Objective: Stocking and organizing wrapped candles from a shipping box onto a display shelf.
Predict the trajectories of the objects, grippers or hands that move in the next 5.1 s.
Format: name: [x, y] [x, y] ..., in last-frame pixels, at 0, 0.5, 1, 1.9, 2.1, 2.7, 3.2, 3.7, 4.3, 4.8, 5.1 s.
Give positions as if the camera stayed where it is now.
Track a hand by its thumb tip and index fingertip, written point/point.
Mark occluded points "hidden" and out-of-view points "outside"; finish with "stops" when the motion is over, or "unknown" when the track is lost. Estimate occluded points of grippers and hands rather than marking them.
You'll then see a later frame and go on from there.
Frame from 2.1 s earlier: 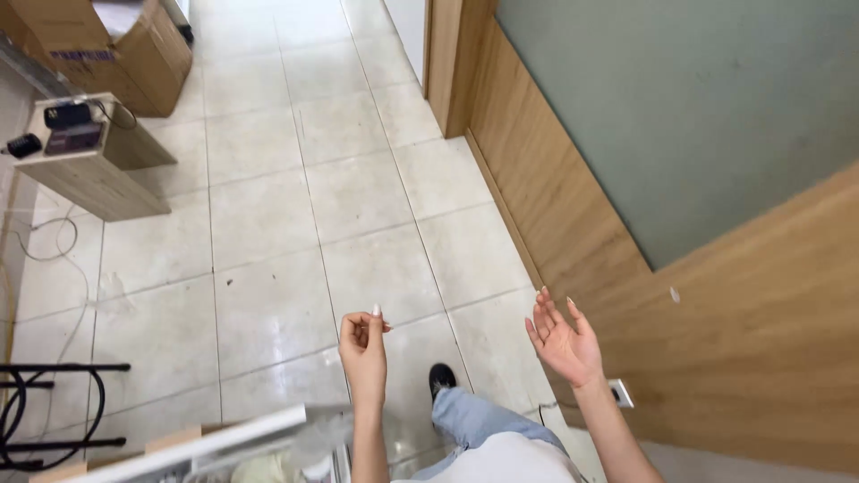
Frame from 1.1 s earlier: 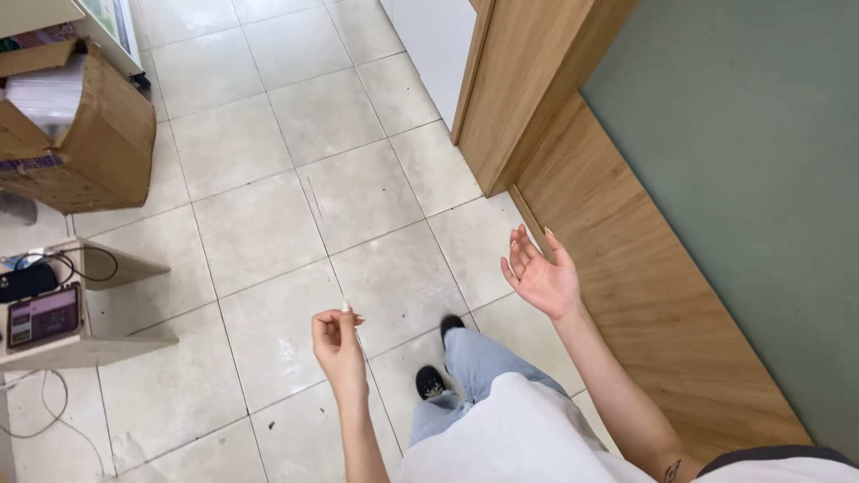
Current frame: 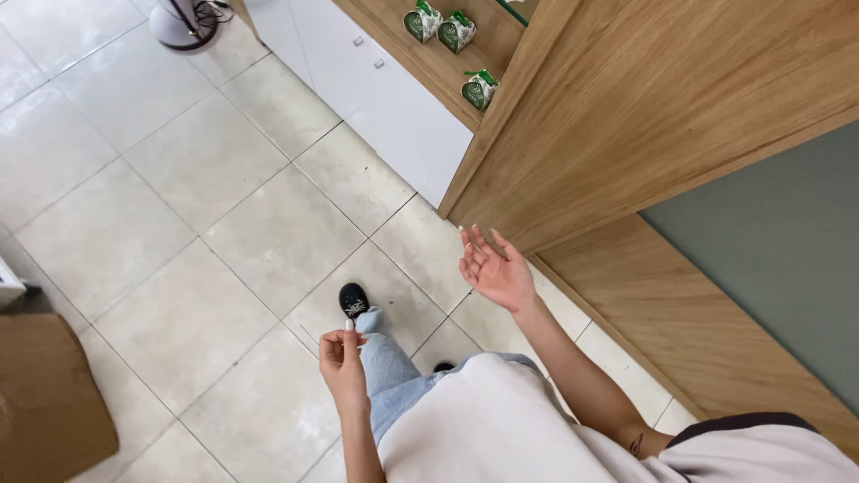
green and white candle gift box with ribbon: [479, 90] [479, 90] [479, 90] [471, 87] [470, 78] [451, 23] [501, 124] [552, 349] outside outside outside
left hand: [350, 331]/[353, 339] [299, 135]/[298, 149] [395, 81]/[391, 89] [418, 47]/[419, 53] [415, 49]/[415, 60] [433, 47]/[454, 49] [485, 119]/[505, 130] [536, 339]/[553, 344] [721, 482]/outside outside outside
right hand: [495, 235]/[478, 231] [445, 125]/[429, 115] [461, 75]/[454, 71] [484, 91]/[483, 91] [483, 80]/[482, 81] [475, 5]/[476, 7] [532, 142]/[524, 140] [564, 386]/[563, 383] outside outside outside

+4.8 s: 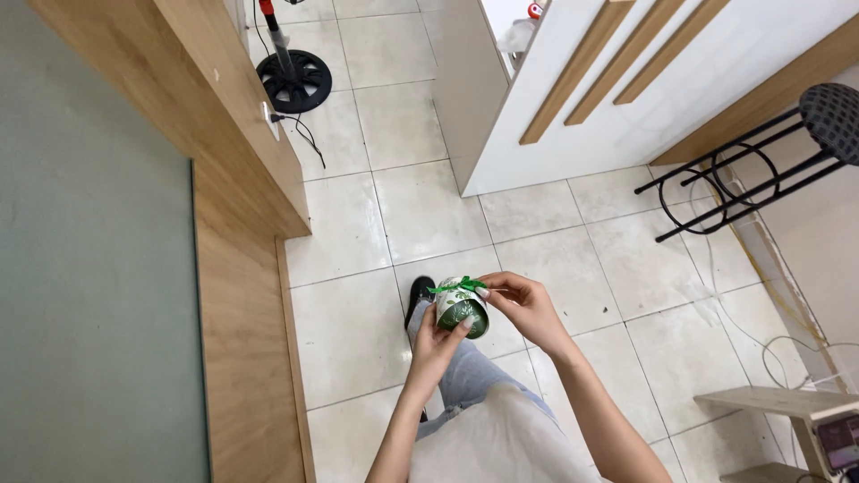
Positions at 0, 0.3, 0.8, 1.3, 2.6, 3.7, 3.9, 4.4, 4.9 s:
green and white candle gift box with ribbon: [460, 309] [438, 145] outside outside outside outside outside outside outside
left hand: [465, 318]/[454, 298] [441, 164]/[433, 159] [427, 47]/[419, 46] outside outside outside outside outside outside
right hand: [485, 289]/[478, 284] [459, 133]/[453, 132] outside outside outside outside outside outside outside

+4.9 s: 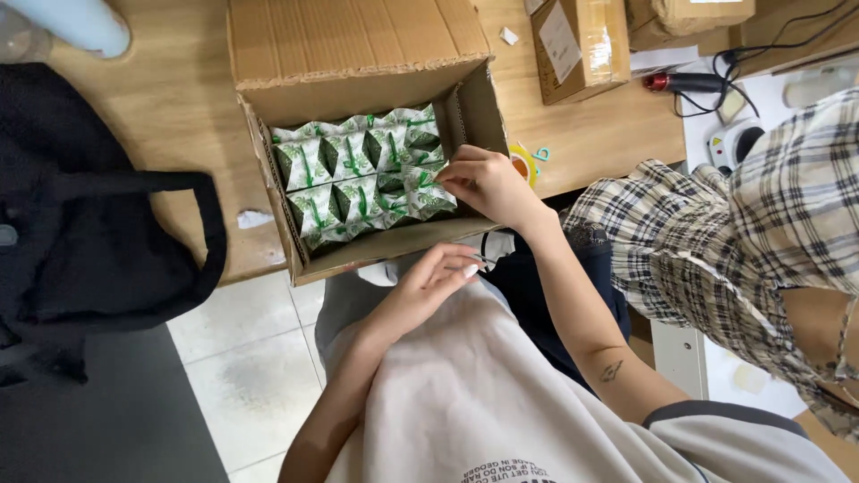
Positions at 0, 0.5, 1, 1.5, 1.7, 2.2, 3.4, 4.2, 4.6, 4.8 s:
green and white candle gift box with ribbon: [428, 192] [423, 187] [411, 191] [421, 194] [430, 199] [426, 202] [415, 194] [402, 191] [406, 203] [417, 191]
left hand: [466, 274]/[473, 254] [464, 265]/[464, 244] [453, 275]/[452, 252] [386, 193]/[369, 158] [385, 182]/[383, 123] [388, 173]/[387, 111] [391, 171]/[407, 134] stops
right hand: [443, 187]/[442, 182] [434, 187]/[433, 184] [415, 182]/[416, 179] [436, 193]/[435, 189] [441, 197]/[441, 194] [438, 201]/[441, 199] [428, 196]/[434, 194] [423, 194]/[419, 185] [424, 217]/[419, 195] [433, 208]/[433, 188]

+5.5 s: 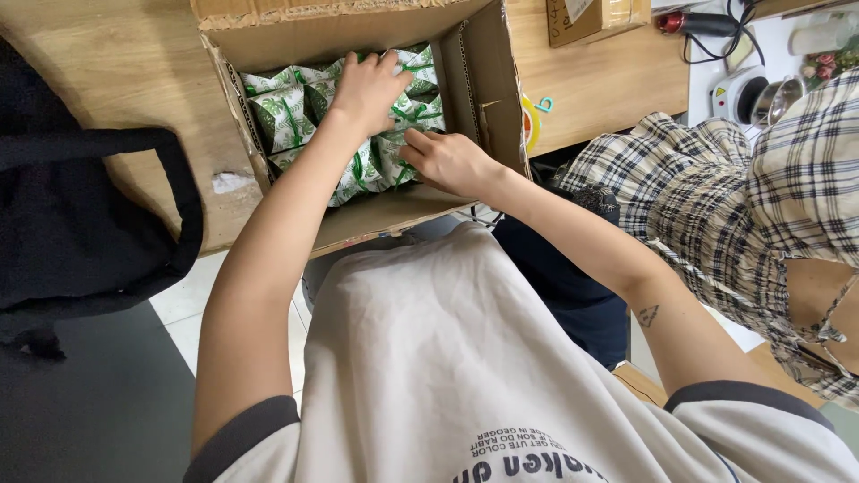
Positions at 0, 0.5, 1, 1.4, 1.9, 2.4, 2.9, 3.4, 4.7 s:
green and white candle gift box with ribbon: [397, 158] [393, 159] [398, 152] [399, 152] [402, 151] [412, 159] [422, 156] [396, 155] [406, 153]
left hand: [386, 125]/[404, 78] [399, 111]/[406, 67] [400, 77]/[383, 55] [398, 81]/[385, 51] [391, 78]/[376, 47] [377, 124]/[366, 83] [372, 122]/[381, 60] [375, 120]/[376, 64] [363, 125]/[383, 53]
right hand: [421, 169]/[411, 154] [406, 168]/[399, 125] [417, 168]/[433, 160] [422, 168]/[431, 160] [433, 164]/[424, 119] [408, 154]/[408, 134] [432, 141]/[445, 134] [413, 153]/[425, 152] [435, 143]/[439, 122]

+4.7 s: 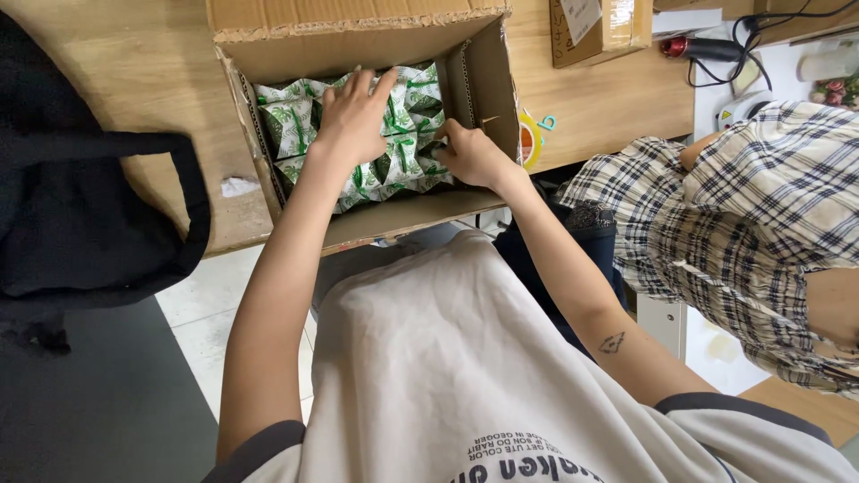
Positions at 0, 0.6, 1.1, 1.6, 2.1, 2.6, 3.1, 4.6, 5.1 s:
left hand: [368, 137]/[390, 69] [386, 136]/[390, 74] [389, 132]/[397, 78] [378, 132]/[396, 79] [355, 126]/[349, 71] [348, 210]/[327, 175] [290, 416]/[262, 400] outside outside
right hand: [437, 155]/[442, 135] [411, 183]/[426, 128] [415, 183]/[426, 132] [412, 180]/[429, 154] [428, 180]/[435, 112] [451, 139]/[445, 112] [462, 105]/[445, 98] outside outside

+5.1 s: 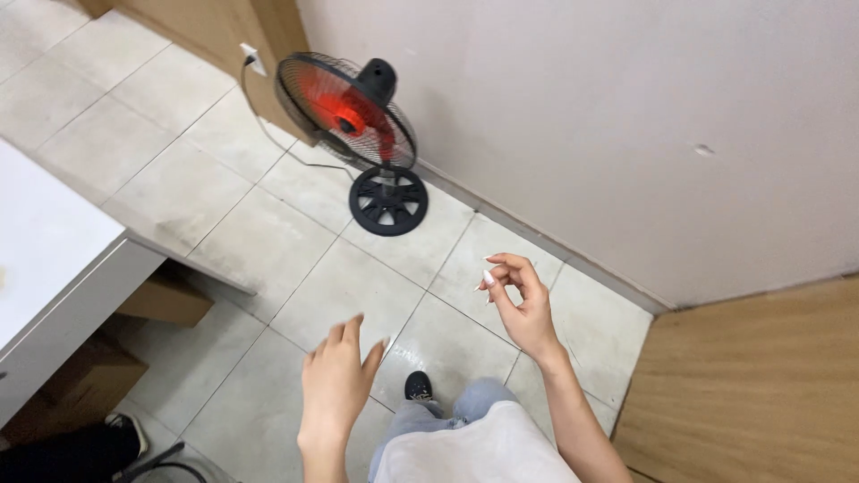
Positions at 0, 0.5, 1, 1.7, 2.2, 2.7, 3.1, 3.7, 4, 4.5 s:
left hand: [387, 341]/[360, 314] [306, 143]/[292, 130] [155, 136]/[148, 132] outside outside outside outside outside outside outside
right hand: [491, 278]/[492, 259] [409, 67]/[399, 61] [219, 42]/[212, 47] outside outside outside outside outside outside outside

